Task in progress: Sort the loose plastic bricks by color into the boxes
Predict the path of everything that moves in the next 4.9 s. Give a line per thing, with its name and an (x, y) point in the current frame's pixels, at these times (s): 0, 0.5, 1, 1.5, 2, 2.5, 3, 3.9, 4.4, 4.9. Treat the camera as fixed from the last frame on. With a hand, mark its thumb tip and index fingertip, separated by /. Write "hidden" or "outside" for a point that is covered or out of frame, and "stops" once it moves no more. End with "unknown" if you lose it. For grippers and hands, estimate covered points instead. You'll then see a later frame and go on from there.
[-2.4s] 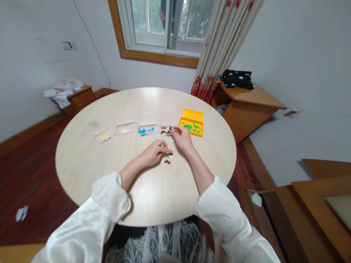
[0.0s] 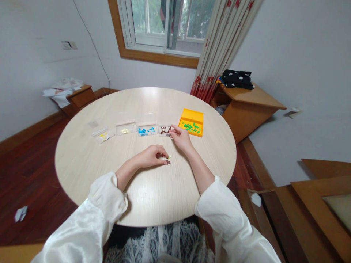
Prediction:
green brick: (168, 156) (168, 156) (168, 156) (168, 156) (168, 156) (167, 156) (167, 155) (162, 140) (193, 127) hidden
brown brick: (166, 161) (166, 158) (165, 152) (160, 142) (163, 137) hidden hidden hidden hidden hidden
left hand: (168, 164)/(168, 160) (165, 159)/(167, 161) (164, 152)/(165, 154) (161, 145)/(157, 146) (162, 144)/(156, 147) (168, 156)/(168, 157) (165, 154)/(167, 157) (160, 142)/(162, 143) (168, 155)/(173, 156) (167, 155)/(169, 157)
right hand: (170, 133)/(169, 125) (170, 135)/(168, 126) (169, 135)/(165, 130) (159, 142)/(159, 143) (162, 138)/(162, 138) (171, 128)/(171, 124) (167, 134)/(165, 131) (162, 139)/(163, 139) (194, 125)/(194, 124) (191, 125)/(190, 120)

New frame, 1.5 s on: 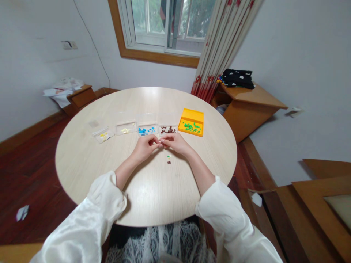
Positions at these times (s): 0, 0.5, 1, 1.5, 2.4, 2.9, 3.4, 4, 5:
green brick: (168, 156) (168, 156) (168, 156) (167, 155) (163, 140) (194, 127) hidden hidden hidden
pale yellow brick: (169, 159) (169, 159) (169, 159) (169, 159) (169, 159) (169, 159) (168, 155) (141, 129) (129, 123)
left hand: (162, 145)/(158, 145) (162, 143)/(156, 147) (168, 156)/(168, 157) (166, 154)/(167, 156) (160, 142)/(162, 143) (168, 155)/(173, 156) (167, 154)/(169, 157) (141, 131)/(143, 131) (128, 125)/(131, 125)
right hand: (159, 141)/(159, 143) (162, 138)/(162, 138) (172, 128)/(171, 124) (167, 133)/(165, 130) (162, 138)/(163, 138) (194, 124)/(194, 123) (192, 124)/(190, 120) (168, 157)/(167, 155) (165, 151)/(165, 153)

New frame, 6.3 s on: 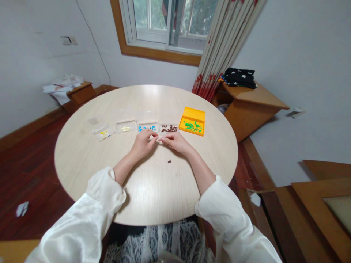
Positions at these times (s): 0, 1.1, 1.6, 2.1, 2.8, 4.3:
square brown brick: (169, 161) (167, 159) (170, 131) hidden hidden hidden
small yellow brick: (158, 139) (104, 130) hidden hidden hidden hidden
left hand: (156, 136)/(157, 139) (101, 129)/(102, 129) (106, 126)/(109, 125) (129, 128)/(132, 128) stops
right hand: (160, 140)/(159, 143) (168, 163)/(166, 160) (170, 133)/(170, 131) (175, 126)/(177, 123) (178, 125)/(179, 125) unknown

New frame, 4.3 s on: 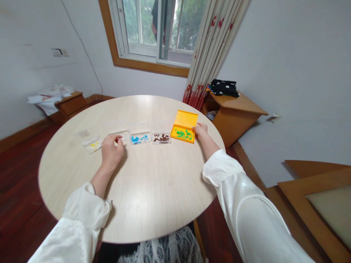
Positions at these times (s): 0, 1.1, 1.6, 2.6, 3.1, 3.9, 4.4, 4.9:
clear box of brown bricks: (161, 138) (161, 138) (161, 138) (160, 137) (160, 138) (168, 131) stops
left hand: (120, 140)/(123, 139) (120, 140)/(123, 140) (120, 141)/(123, 140) (127, 142)/(129, 142) (126, 142)/(129, 142) (123, 141)/(126, 142) (122, 140)/(125, 141) (118, 129)/(112, 113)

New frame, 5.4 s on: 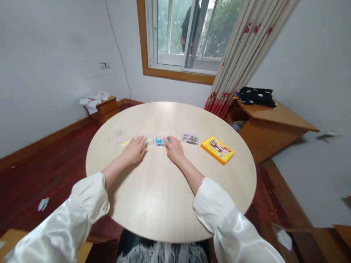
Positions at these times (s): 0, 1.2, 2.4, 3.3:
clear box of pale yellow bricks: (144, 140) (144, 140) (145, 140) (165, 136)
small clear box of yellow bricks: (124, 142) (126, 142) (140, 136) (163, 133)
left hand: (145, 148)/(146, 139) (123, 147)/(124, 137) (142, 140)/(142, 133) (164, 139)/(169, 128)
right hand: (167, 146)/(162, 139) (168, 147)/(162, 139) (168, 147)/(163, 139) (167, 147)/(179, 126)

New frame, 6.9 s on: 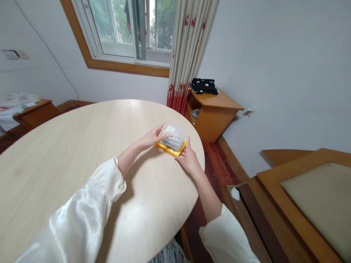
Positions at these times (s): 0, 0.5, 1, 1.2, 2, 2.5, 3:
yellow plastic case: (171, 148) (165, 141) (163, 138) stops
clear box of brown bricks: (172, 143) (166, 137) (165, 135) stops
clear box of blue bricks: (173, 140) (167, 133) stops
clear box of pale yellow bricks: (173, 136) (167, 130) (165, 127) stops
small clear box of yellow bricks: (171, 131) (165, 126) (163, 123) stops
left hand: (170, 136)/(169, 121) (165, 130)/(165, 118) (156, 127)/(150, 115) (136, 139)/(128, 125) (109, 176)/(106, 160) stops

